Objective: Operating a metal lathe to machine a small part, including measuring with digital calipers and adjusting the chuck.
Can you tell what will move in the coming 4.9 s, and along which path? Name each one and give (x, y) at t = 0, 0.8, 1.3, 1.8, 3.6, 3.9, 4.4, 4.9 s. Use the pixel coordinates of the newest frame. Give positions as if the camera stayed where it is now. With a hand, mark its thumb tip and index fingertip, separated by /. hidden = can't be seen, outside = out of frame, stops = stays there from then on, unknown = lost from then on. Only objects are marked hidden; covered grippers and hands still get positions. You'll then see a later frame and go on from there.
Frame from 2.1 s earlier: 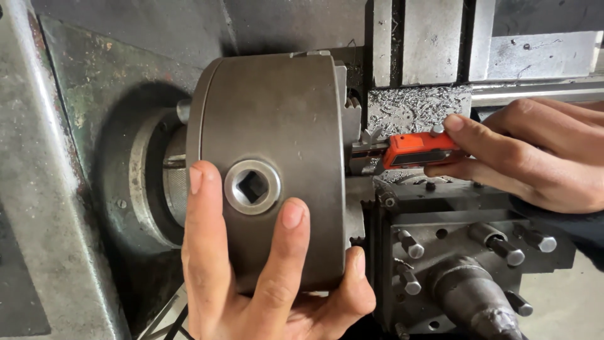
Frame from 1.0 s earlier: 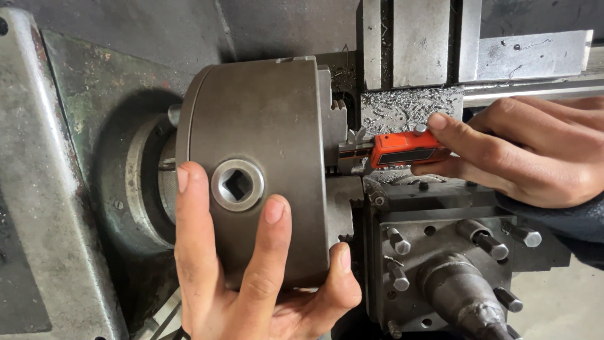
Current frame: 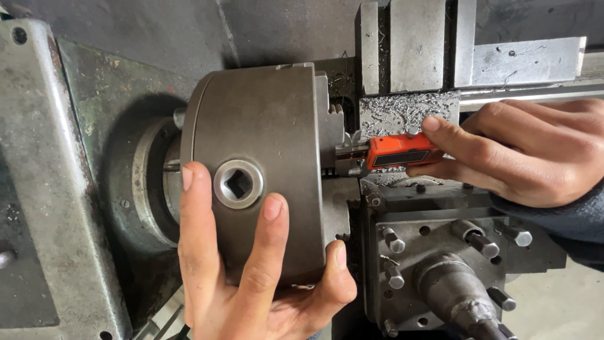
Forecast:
orange digital calipers: (403, 150) (401, 151) (399, 150) (595, 222) hidden hidden hidden hidden
T-handle chuck key: hidden hidden hidden hidden outside hidden hidden (178, 203)
left hand: (332, 242)/(277, 195) (333, 243)/(279, 193) (327, 240)/(276, 188) (309, 271)/(260, 242) outside unknown
right hand: (434, 173)/(425, 121) (431, 170)/(422, 121) (430, 172)/(423, 118) (580, 259)/outside unknown

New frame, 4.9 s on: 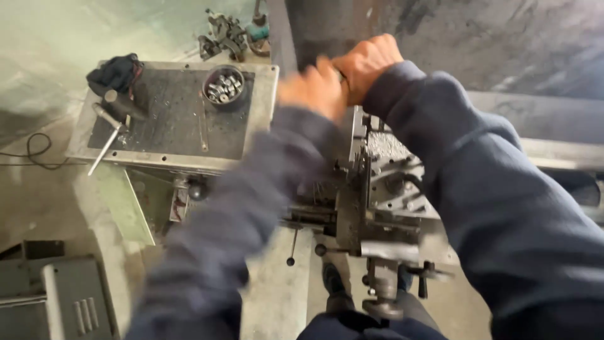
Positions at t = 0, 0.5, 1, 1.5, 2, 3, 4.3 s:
T-handle chuck key: (338, 76) (315, 134) (333, 155) (341, 145) stops
small metal bushing: hidden (362, 157) (371, 166) (493, 249) outside hidden hidden
left hand: (349, 84)/(326, 70) (313, 143)/(300, 121) (335, 146)/(291, 155) (470, 265)/(482, 225) outside outside unknown
right hand: (335, 85)/(340, 72) (371, 164)/(365, 162) (373, 171)/(373, 169) (479, 247)/(474, 224) outside outside outside

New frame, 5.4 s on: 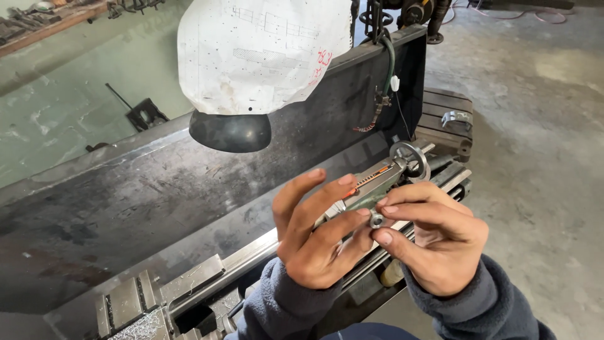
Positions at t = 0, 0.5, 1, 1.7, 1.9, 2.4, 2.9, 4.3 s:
orange digital calipers: (351, 192) (351, 192) (351, 192) (350, 210) (353, 212) (335, 251) (301, 294) (300, 308)
small metal bushing: (377, 220) (370, 218) (368, 233) (322, 313) (320, 321) (317, 330) outside outside
left hand: (371, 216)/(359, 211) (369, 214)/(353, 214) (358, 238)/(355, 224) (326, 322)/(320, 302) (323, 331)/(317, 311) outside/(312, 322) outside/(309, 338) outside
right hand: (381, 232)/(388, 208) (372, 232)/(378, 206) (370, 240)/(375, 216) (370, 224)/(362, 199) (375, 223)/(368, 203) (362, 264)/(343, 228) (353, 297)/(318, 264) (351, 311)/(307, 281)

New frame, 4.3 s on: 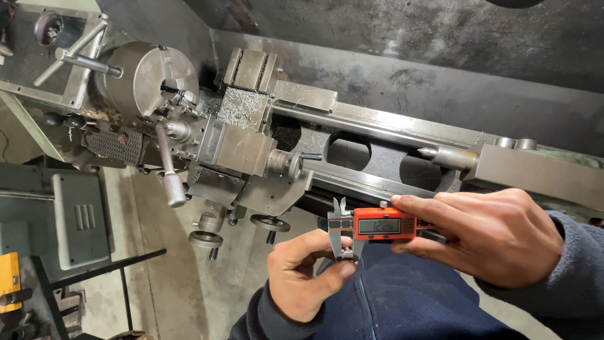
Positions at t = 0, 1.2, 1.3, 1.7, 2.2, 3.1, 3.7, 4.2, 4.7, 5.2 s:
orange digital calipers: (384, 225) (374, 226) (372, 226) (371, 229) (369, 229) (393, 223) (519, 143) (513, 134) hidden hidden
small metal bushing: (347, 253) (339, 251) (339, 251) (338, 253) (335, 246) (343, 246) (344, 259) (318, 291) (209, 301) hidden
left hand: (351, 267)/(346, 242) (347, 261)/(342, 244) (346, 260)/(342, 244) (347, 263)/(342, 244) (343, 255)/(340, 240) (350, 255)/(348, 242) (347, 268)/(348, 258) (320, 296)/(320, 287) (212, 309)/(214, 296) (105, 243)/(94, 239)
right hand: (416, 254)/(396, 194) (403, 251)/(400, 203) (401, 249)/(403, 205) (397, 251)/(403, 207) (392, 248)/(402, 209) (400, 247)/(407, 206) (509, 162)/(526, 133) (522, 150)/(533, 122) unknown

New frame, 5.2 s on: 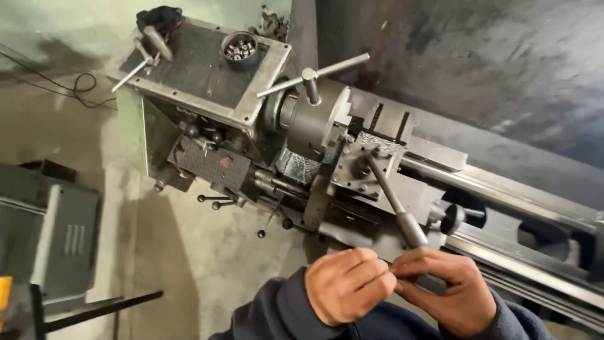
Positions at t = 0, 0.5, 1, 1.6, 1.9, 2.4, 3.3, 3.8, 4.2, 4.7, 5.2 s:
small metal bushing: hidden hidden hidden hidden hidden (292, 193) (335, 265) (454, 314) outside outside (481, 258)
lathe carriage with tool post: (377, 187) (377, 187) (377, 187) (377, 187) (377, 187) (377, 187) (377, 187) (343, 168) (342, 169) (380, 186) (375, 176)
carriage handwheel: (371, 260) (371, 260) (371, 260) (371, 260) (371, 260) (371, 260) (371, 260) (361, 258) (358, 261) (381, 277) (388, 262)
left hand: (388, 280)/(391, 272) (307, 116)/(314, 97) (248, 199)/(250, 204) (304, 173)/(303, 171) (305, 178)/(311, 173) (287, 188)/(282, 176) (308, 262)/(324, 253) (364, 263)/(361, 264) (371, 274)/(357, 275) (388, 290)/(383, 290) (398, 321)/(398, 316)
right hand: (400, 286)/(399, 273) (366, 172)/(365, 166) (487, 237)/(484, 246) (482, 260)/(477, 259) (436, 246)/(434, 249) (300, 214)/(299, 202) (345, 264)/(338, 263) (455, 331)/(459, 311) outside/(505, 335) outside (483, 270)/(487, 257)

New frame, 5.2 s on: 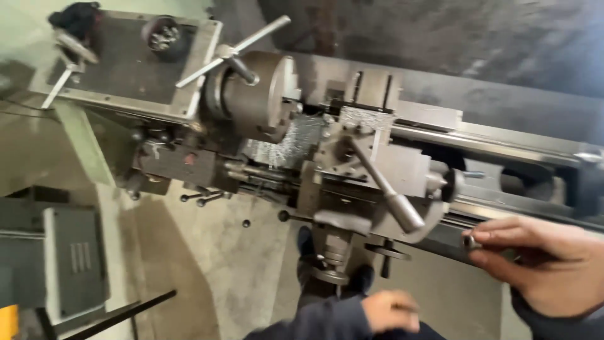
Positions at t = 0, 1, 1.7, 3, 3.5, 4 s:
T-handle chuck key: (230, 56) (230, 56) (230, 56) (202, 65) (208, 65) (219, 73)
small metal bushing: (470, 242) (282, 182) (274, 128) (287, 121) (292, 122) hidden
left hand: (404, 304)/(403, 297) (270, 181)/(264, 151) (255, 127)/(242, 88) (189, 82)/(200, 56) (195, 57)/(213, 48) (202, 72)/(218, 57)
right hand: (474, 254)/(476, 240) (300, 195)/(304, 190) (296, 139)/(297, 130) (293, 121)/(293, 119) (298, 122)/(299, 120) (299, 121)/(300, 118)

